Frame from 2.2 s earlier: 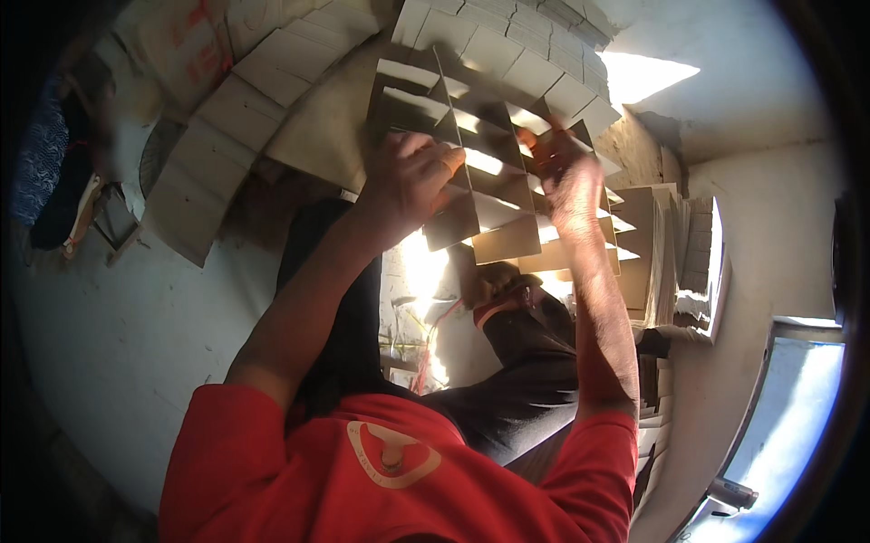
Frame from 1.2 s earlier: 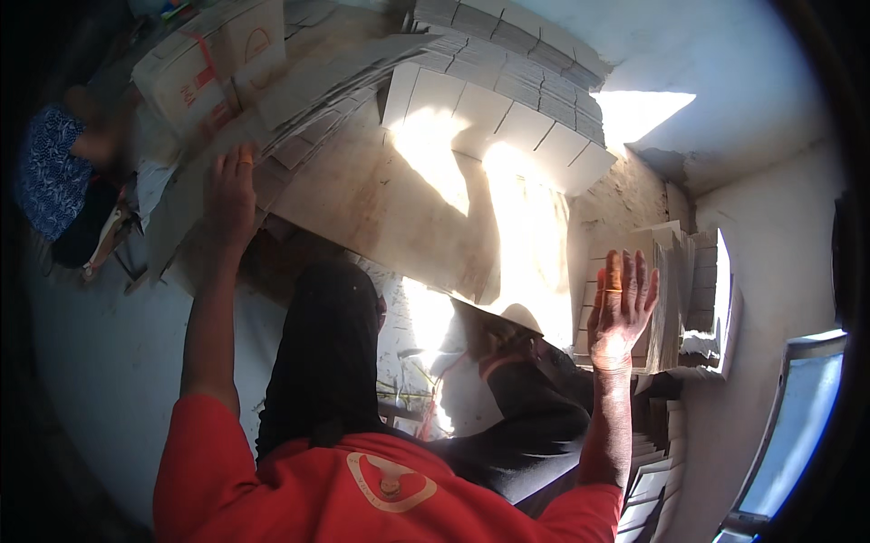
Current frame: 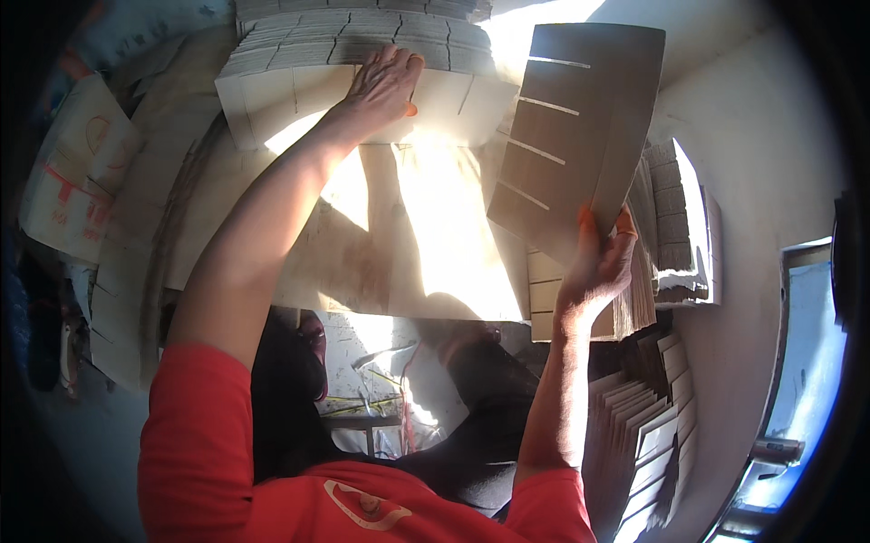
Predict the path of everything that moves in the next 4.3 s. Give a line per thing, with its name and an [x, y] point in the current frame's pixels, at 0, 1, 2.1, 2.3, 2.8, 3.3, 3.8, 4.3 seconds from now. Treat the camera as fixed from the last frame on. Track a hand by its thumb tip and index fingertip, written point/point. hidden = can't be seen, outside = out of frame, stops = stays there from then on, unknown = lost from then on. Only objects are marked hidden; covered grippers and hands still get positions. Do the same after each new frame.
short slotted cardboard sheet: [578, 136] [564, 134] [540, 149] [536, 153] [520, 153] [510, 152] [511, 156] [499, 166]
long slotted cardboard strip: [347, 106] [363, 151] [364, 178] [362, 179] [354, 184] [350, 198] [349, 201] [349, 193]
left hand: [408, 103]/[415, 65] [426, 156]/[426, 157] [444, 197]/[440, 190] [448, 204]/[446, 198] [443, 219]/[442, 208] [438, 220]/[437, 209] [432, 209]/[431, 203] [442, 217]/[442, 209]
right hand: [590, 219]/[612, 201] [569, 201]/[603, 177] [541, 212]/[556, 191] [541, 213]/[555, 190] [535, 215]/[549, 192] [527, 218]/[542, 193] [523, 218]/[548, 184] [529, 222]/[556, 180]

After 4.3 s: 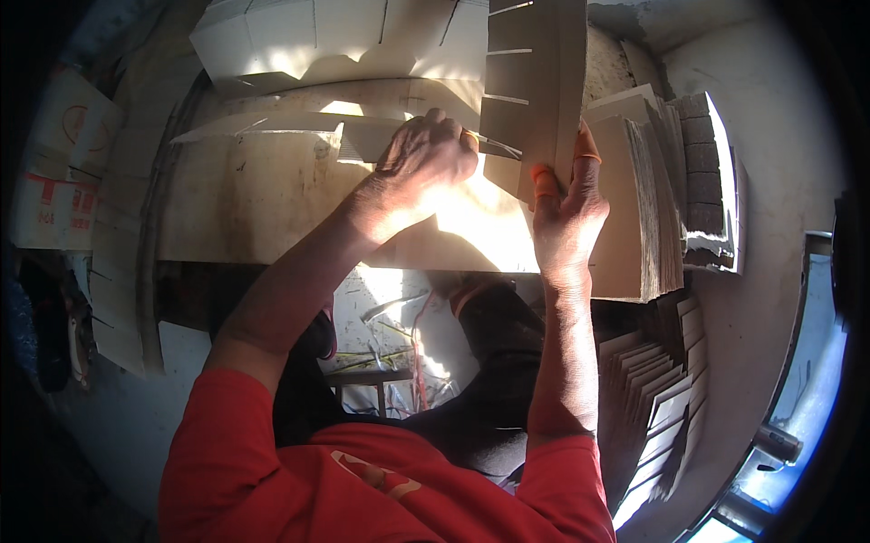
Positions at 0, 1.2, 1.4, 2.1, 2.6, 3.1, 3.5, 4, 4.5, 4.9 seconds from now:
short slotted cardboard sheet: [534, 81] [528, 97] [526, 99] [510, 102] [549, 54] [549, 43] [559, 58] [552, 57] [542, 63] [530, 66]
long slotted cardboard strip: [344, 136] [349, 152] [351, 150] [373, 160] [446, 156] [400, 198] stops
long slotted cardboard strip: [347, 31] [347, 31] [347, 31] [347, 31] [340, 40] [344, 41] [345, 49] [339, 65] [348, 79] [353, 94]
left hand: [452, 158]/[452, 150] [459, 162]/[448, 161] [456, 160]/[448, 161] [461, 195]/[460, 189] [414, 31]/outside [395, 11]/outside [411, 28]/[427, 25] [421, 54]/[424, 55] [433, 71]/[440, 71] [448, 90]/[455, 90]
right hand: [553, 167]/[588, 119] [556, 168]/[586, 116] [555, 171]/[583, 119] [525, 158]/[544, 130] [545, 158]/[556, 147] [548, 164]/[571, 131] [556, 160]/[579, 128] [552, 152]/[593, 120] [549, 158]/[584, 124] [540, 156]/[567, 126]

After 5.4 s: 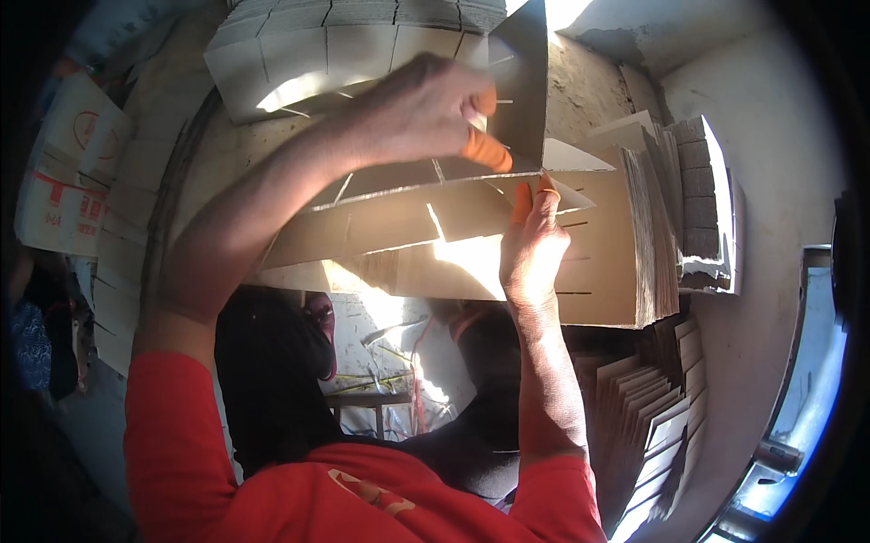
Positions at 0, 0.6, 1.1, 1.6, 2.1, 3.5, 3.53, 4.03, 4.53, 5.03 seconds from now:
short slotted cardboard sheet: [521, 95] [512, 69] [512, 76] [510, 91] [502, 82] [497, 85] [496, 86] [495, 95] [492, 120] [490, 140]
long slotted cardboard strip: [394, 227] [394, 254] [390, 257] [393, 240] [386, 242] [388, 248] [388, 249] [387, 252] [391, 259] [381, 257]
long slotted cardboard strip: [401, 176] [385, 191] [382, 197] [391, 192] [382, 196] [379, 197] [379, 198] [379, 200] [387, 223] [381, 221]
long slotted cardboard strip: [347, 57] [341, 63] [332, 92] [346, 119] [379, 148] [372, 152] [372, 152] [373, 158] [381, 167] [375, 166]
long slotted cardboard strip: hidden hidden [333, 49] [333, 49] [346, 64] [331, 75] [331, 75] [331, 91] [337, 107] [353, 118]
left hand: [493, 166]/[476, 119] [394, 33]/[411, 21] [421, 75]/[424, 74] [446, 107]/[458, 105] [399, 21]/outside [408, 45]/[414, 43] [409, 46]/[415, 43] [420, 63]/[428, 59] [419, 78]/[426, 72] [430, 97]/[413, 77]
right hand: [522, 192]/[536, 177] [528, 198]/[540, 172] [522, 192]/[544, 170] [514, 198]/[531, 172] [517, 198]/[530, 179] [516, 194]/[528, 180] [516, 194]/[529, 178] [515, 199]/[536, 170] [522, 203]/[532, 184] [520, 212]/[521, 215]

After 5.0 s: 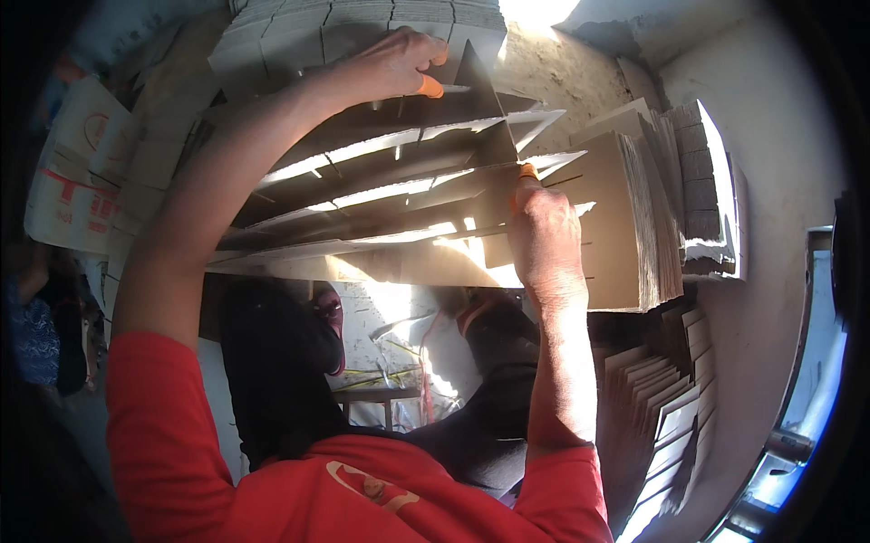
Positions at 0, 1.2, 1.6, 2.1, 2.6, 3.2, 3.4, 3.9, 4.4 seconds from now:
short slotted cardboard sheet: [489, 129] [507, 199] [501, 197] [498, 201] [502, 242] [505, 284] [506, 281] [504, 269] [505, 276]
long slotted cardboard strip: [387, 242] [371, 243] [371, 231] [373, 238] [367, 239] stops
long slotted cardboard strip: [387, 204] [368, 199] [371, 182] [372, 191] [361, 178] [349, 181] [348, 174] [346, 166] [350, 174]
long slotted cardboard strip: [381, 152] [358, 150] [364, 147] [359, 155] [333, 143] [323, 143] [323, 138] stops
long slotted cardboard strip: [360, 111] [341, 104] [340, 106] [331, 112] [314, 101] [299, 102] stops
short slotted cardboard sheet: [602, 231] [591, 220] [612, 215] [624, 189] [536, 152] [500, 144] [501, 136] [478, 126] [468, 130]
left hand: [432, 91]/[416, 73] [345, 235]/[332, 217] [366, 223]/[366, 187] [385, 244]/[383, 183] [355, 231]/[335, 227] [364, 234]/[353, 228] [365, 232]/[354, 229] [370, 221]/[356, 221] [371, 172]/[364, 159]
right hand: [520, 196]/[522, 200] [622, 249]/[640, 239] [647, 243]/[663, 240] [663, 226]/[665, 233] [629, 189]/[654, 132] [579, 168]/[598, 112] [573, 160]/[593, 105] [541, 142]/[552, 86] [539, 138]/[549, 80]

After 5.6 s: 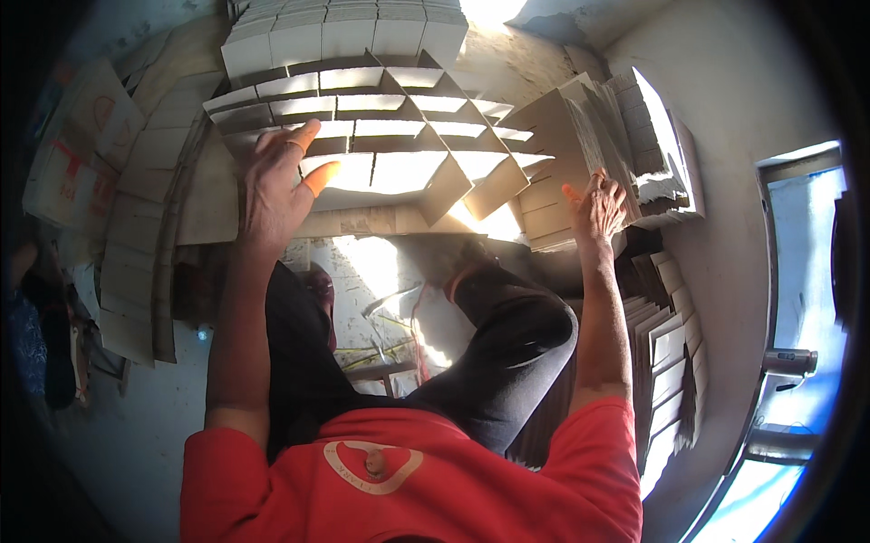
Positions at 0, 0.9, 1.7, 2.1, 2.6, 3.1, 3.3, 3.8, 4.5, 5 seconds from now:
short slotted cardboard sheet: [487, 147] [485, 191] [472, 197] [464, 198] [487, 143] [492, 147] [478, 156] [478, 192] [467, 192] [456, 197]
long slotted cardboard strip: [374, 171] [346, 192] [344, 185] [339, 182] [371, 168] [374, 167] [358, 166] [322, 180] [312, 179] [308, 172]
long slotted cardboard strip: [367, 133] [340, 168] [343, 160] [338, 154] [357, 130] [361, 129] [349, 129] [274, 138] stops
long slotted cardboard strip: [360, 105] [322, 130] [320, 130] [314, 128] [347, 102] [352, 100] [332, 101] [255, 111] [248, 112] [243, 113]
long slotted cardboard strip: [351, 80] [304, 104] [298, 102] [292, 100] [340, 75] [345, 74] [315, 78] [239, 89] [230, 90] [225, 93]
short slotted cardboard sheet: [424, 147] [437, 199] [431, 195] [426, 196] [430, 144] [434, 144] [425, 150] [433, 188] [428, 188] [418, 196]
short slotted cardboard sheet: [555, 170] [404, 80] [361, 110] [350, 117] [364, 144] [368, 141] [367, 145] [383, 197] [379, 195] [378, 191]
short slotted cardboard sheet: hidden [532, 161] [532, 161] [532, 161] [553, 167] [583, 127] [581, 26] [288, 90] [264, 94] [250, 126]
left hand: [327, 161]/[318, 119] [321, 171]/[325, 160] [324, 163]/[328, 153] [317, 161]/[326, 156] [305, 181]/[299, 143] [289, 175]/[281, 144] [291, 180]/[285, 155] [289, 174]/[285, 163] [291, 171]/[289, 162] [294, 167]/[290, 157]
right hand: [578, 184]/[599, 171] [475, 97]/[492, 45] [404, 122]/[395, 78] [389, 145]/[373, 107] [572, 166]/[589, 146] [611, 165]/[627, 162] [606, 93]/[636, 72] [377, 62]/[374, 13] [344, 64]/[336, 24] [309, 125]/[302, 90]

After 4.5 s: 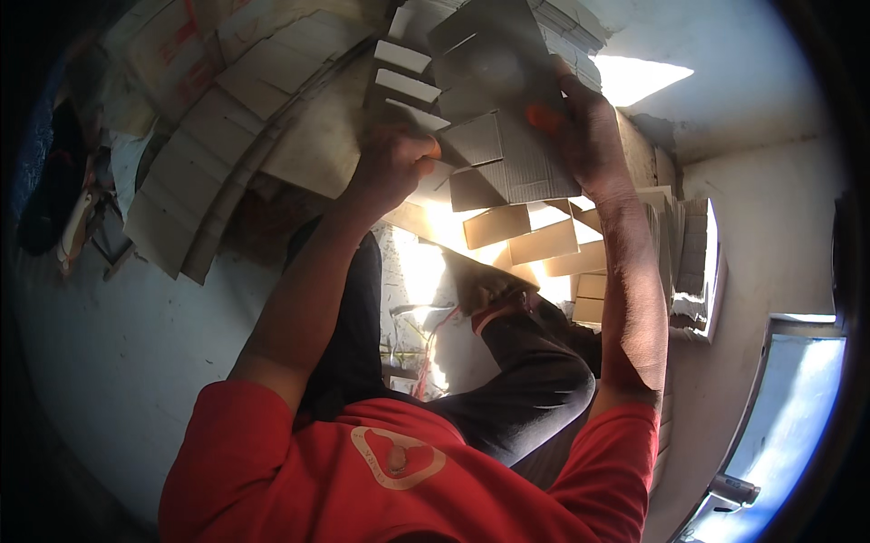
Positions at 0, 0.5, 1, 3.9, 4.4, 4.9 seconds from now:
short slotted cardboard sheet: [574, 259] [565, 259] [580, 168] hidden hidden hidden
long slotted cardboard strip: [446, 183] [445, 174] [466, 183] hidden hidden hidden
long slotted cardboard strip: [424, 121] [425, 121] [464, 136] hidden hidden hidden
long slotted cardboard strip: [415, 88] [408, 86] [463, 108] hidden hidden hidden
long slotted cardboard strip: [408, 58] [400, 57] [461, 77] hidden hidden hidden
short slotted cardboard sheet: [544, 242] [534, 244] [548, 156] hidden hidden hidden
short slotted cardboard sheet: [496, 225] [497, 222] [502, 199] hidden hidden hidden
short slotted cardboard sheet: [500, 106] [454, 117] [439, 131] hidden hidden hidden
left hand: [429, 166]/[431, 156] [432, 163]/[434, 152] [429, 164]/[437, 142] [137, 410]/[66, 313] [277, 413]/[268, 407] [272, 341]/[272, 343]
right hand: [537, 108]/[543, 67] [474, 137]/[478, 101] [472, 131]/[472, 118] unknown

